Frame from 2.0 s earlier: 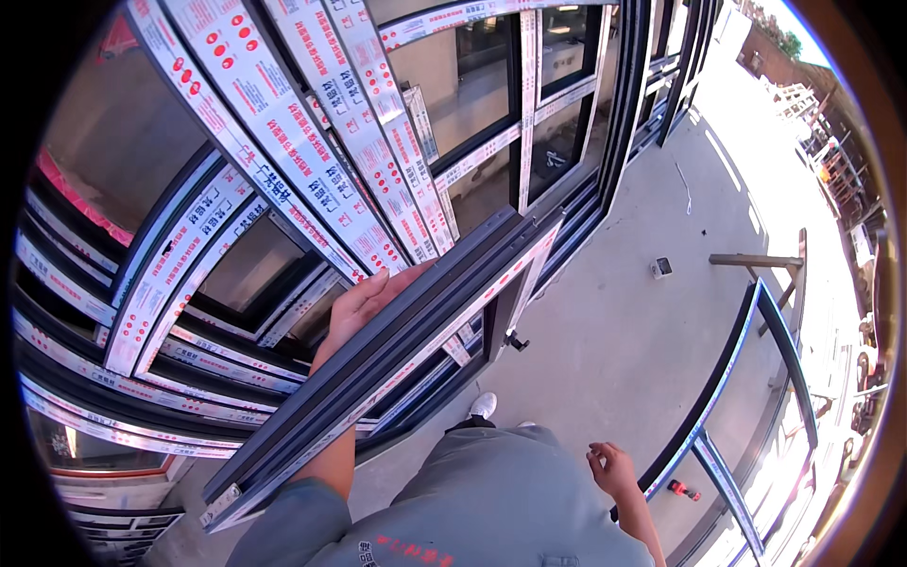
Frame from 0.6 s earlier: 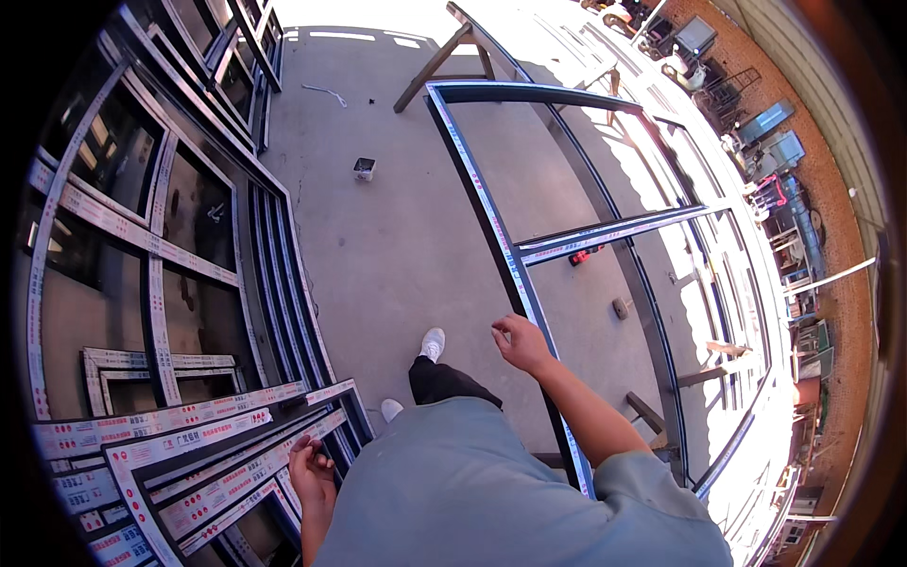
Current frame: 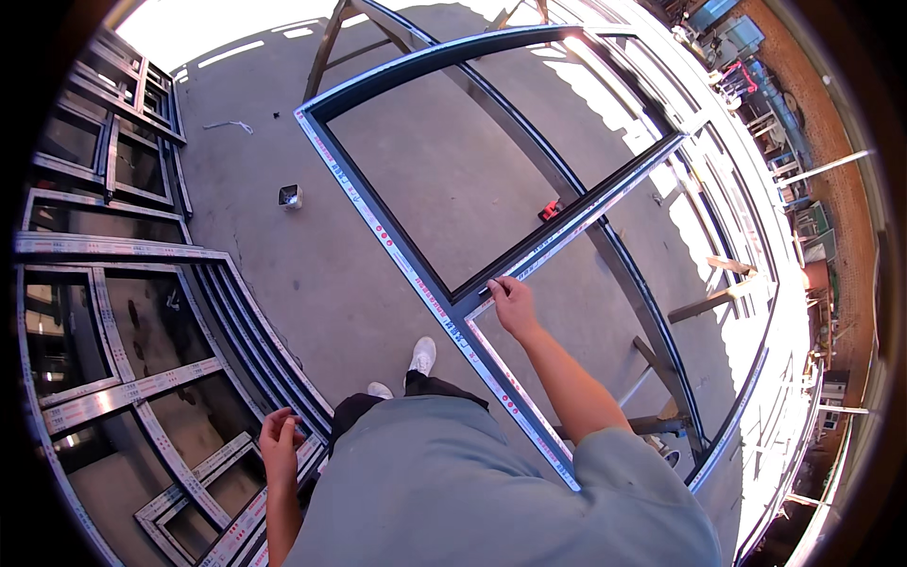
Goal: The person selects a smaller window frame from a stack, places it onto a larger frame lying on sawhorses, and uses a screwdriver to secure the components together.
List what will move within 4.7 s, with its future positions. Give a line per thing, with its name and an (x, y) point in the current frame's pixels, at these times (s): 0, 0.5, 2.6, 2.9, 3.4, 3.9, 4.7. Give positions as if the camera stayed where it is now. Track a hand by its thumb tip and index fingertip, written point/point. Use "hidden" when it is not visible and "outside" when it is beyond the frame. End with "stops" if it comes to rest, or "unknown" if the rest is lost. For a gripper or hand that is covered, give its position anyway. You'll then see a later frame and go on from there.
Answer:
strip of protective tape: (584, 210) (609, 221) hidden hidden hidden hidden (392, 330)
left hand: (289, 418)/(290, 411) (321, 289)/(324, 281) (358, 181)/(362, 175) (377, 168)/(383, 163) (549, 3)/(561, 6) (577, 105)/(602, 115) (395, 285)/(403, 325)
right hand: (493, 282)/(493, 284) (661, 186)/(650, 189) unknown

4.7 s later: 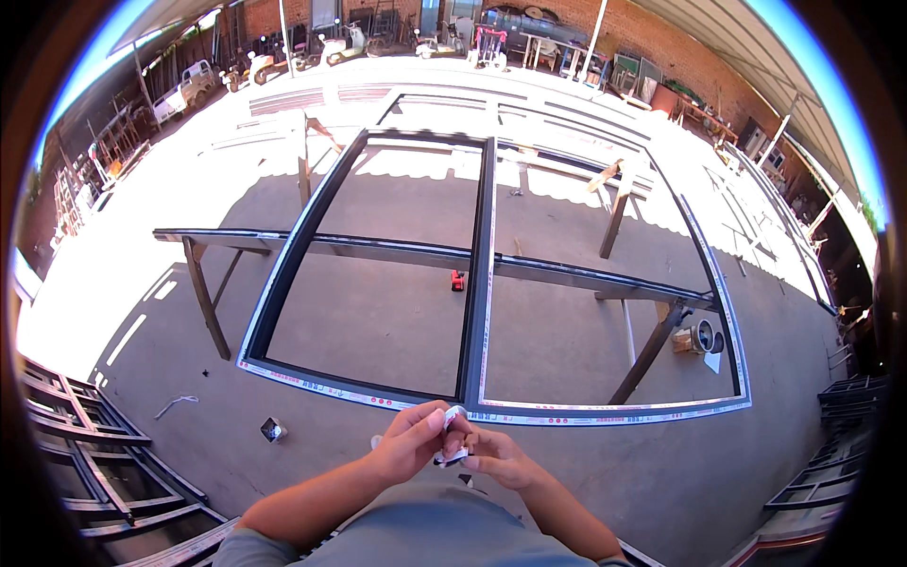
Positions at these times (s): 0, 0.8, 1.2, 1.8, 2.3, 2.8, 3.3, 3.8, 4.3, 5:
strip of protective tape: (453, 439) (529, 466) (482, 470) hidden hidden hidden hidden (613, 494) (729, 519) (729, 519)
left hand: (439, 413)/(460, 427) (538, 449)/(548, 465) (541, 439)/(527, 476) (568, 480)/(546, 516) (536, 508)/(507, 506) (576, 554)/(551, 553) (659, 523)/(651, 527) (689, 471)/(681, 468) (713, 489)/(706, 487) (735, 527)/(730, 530)
right hand: (468, 457)/(475, 453) (546, 464)/(552, 455) (540, 463)/(536, 476) (512, 498)/(537, 496) outside outside/(576, 561) (651, 525)/(671, 521) (675, 511)/(672, 512) outside unknown

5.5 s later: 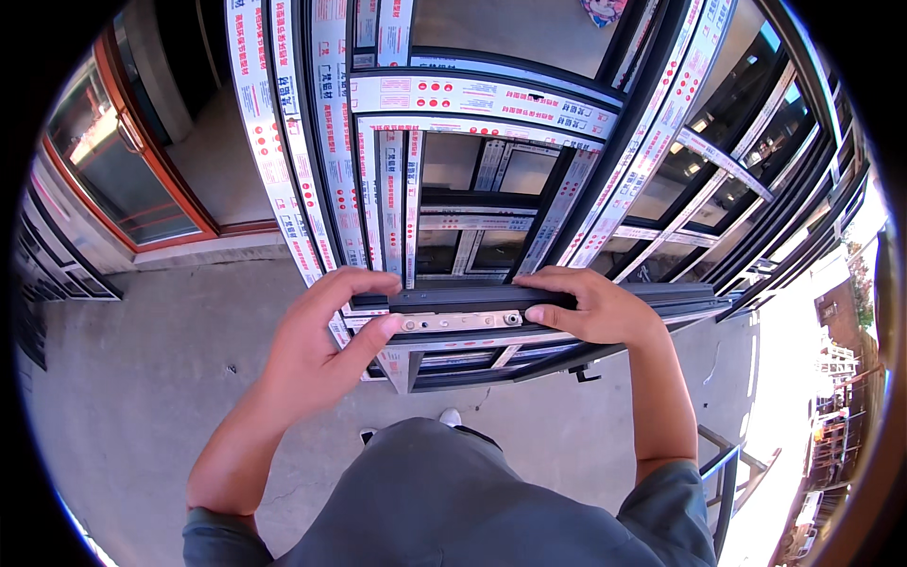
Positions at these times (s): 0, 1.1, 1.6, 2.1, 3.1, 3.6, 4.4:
small dark window frame with handle and hinges: (524, 337) (526, 349) (516, 345) (541, 332) (545, 342) (542, 342) (535, 307)
left hand: (399, 327)/(392, 284) (483, 361)/(463, 324) (348, 253)/(354, 232) (280, 371)/(264, 368) (353, 433)/(372, 442) (395, 428)/(404, 438) (373, 405)/(396, 371)
right hand: (533, 314)/(526, 282) (529, 345)/(520, 313) (516, 337)/(518, 318) (509, 317)/(513, 298) (530, 310)/(545, 302) (457, 306)/(473, 300) (541, 232)/(528, 264)

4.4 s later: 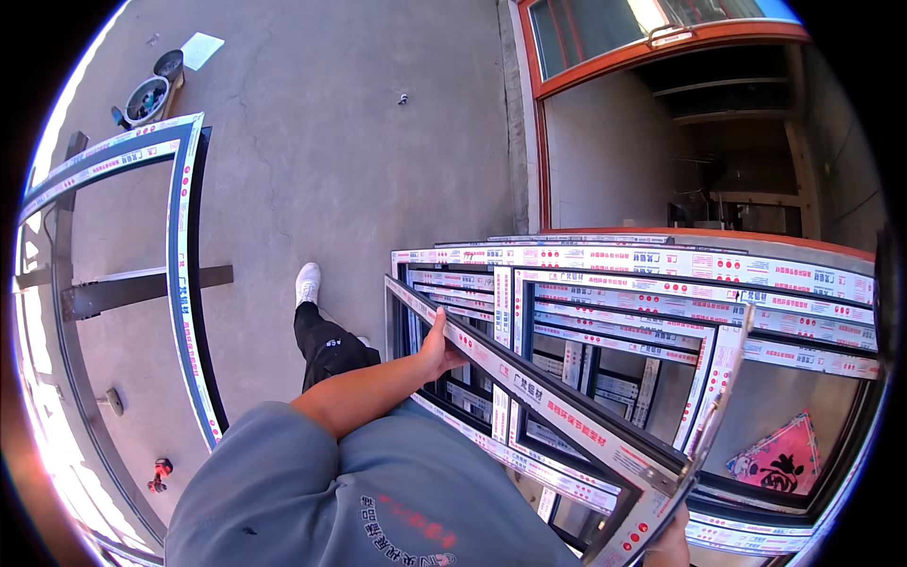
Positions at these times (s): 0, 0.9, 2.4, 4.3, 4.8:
small dark window frame with handle and hinges: (517, 447) (516, 304) hidden hidden outside
left hand: (440, 307)/(469, 328) (459, 39)/(485, 84) unknown
right hand: (679, 483)/(643, 474) (718, 478)/(688, 460) unknown

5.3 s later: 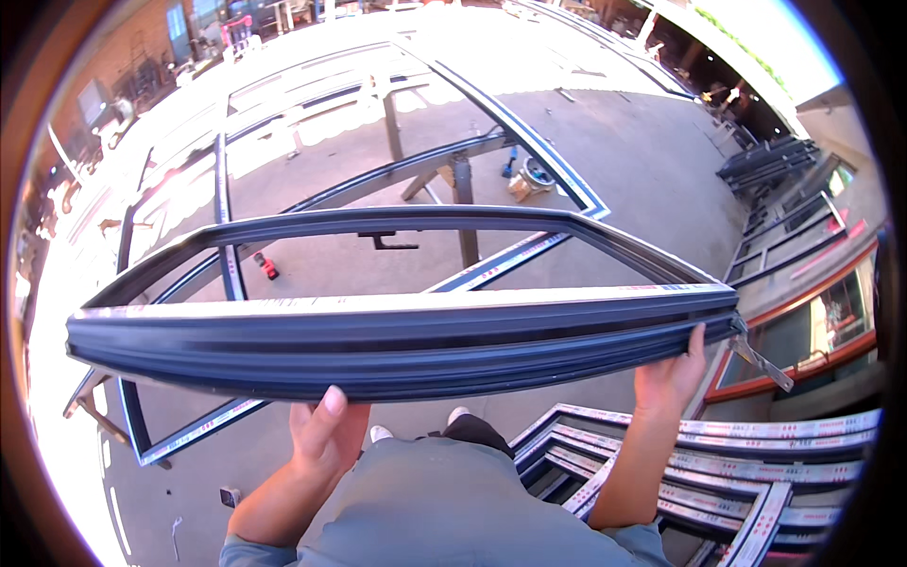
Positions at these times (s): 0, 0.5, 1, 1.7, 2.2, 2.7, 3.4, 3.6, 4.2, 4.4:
small dark window frame with handle and hinges: (404, 281) (420, 313) (389, 314) (328, 339) (307, 333) (258, 343) stops
left hand: (324, 394)/(341, 331) (288, 435)/(334, 409) (323, 446)/(355, 436) (262, 452)/(283, 451) (159, 408)/(167, 410) (183, 384)/(186, 395) (184, 392)/(186, 396) (184, 393)/(188, 396) (182, 398)/(186, 394) (181, 400)/(185, 397)
right hand: (706, 325)/(684, 298) (613, 390)/(583, 372) (567, 403)/(535, 392) (552, 399)/(524, 386) (428, 397)/(428, 404) (402, 400)/(405, 408) (401, 400)/(408, 408) (402, 401)/(408, 409) (396, 403)/(408, 413) (395, 405)/(409, 417)

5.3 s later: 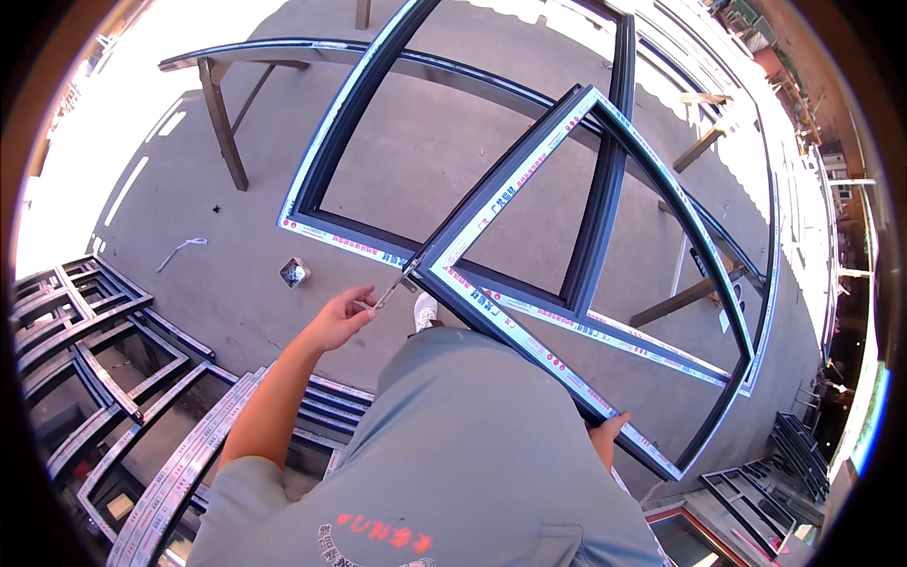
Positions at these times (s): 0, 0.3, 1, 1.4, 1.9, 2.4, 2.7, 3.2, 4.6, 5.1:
small dark window frame with handle and hinges: (584, 276) (588, 274) (617, 277) (633, 288) (641, 315) (630, 300) (627, 307) (661, 333) (632, 287) (776, 257)
left hand: (372, 314)/(375, 292) (374, 320)/(377, 308) (371, 316)/(370, 307) (390, 310)/(384, 303) (500, 324)/(469, 320) (503, 315)/(461, 316) (496, 320)/(466, 320) (470, 309)/(464, 312) (504, 356)/(490, 352) (603, 261)/(596, 251)
right hand: (628, 409)/(608, 408) (629, 408)/(609, 405) (624, 408)/(604, 409) (619, 408)/(601, 408) (620, 434)/(605, 433) (684, 417)/(683, 413) (707, 403)/(714, 401) (721, 379)/(736, 380) (738, 390)/(739, 386) (806, 446)/(803, 436)

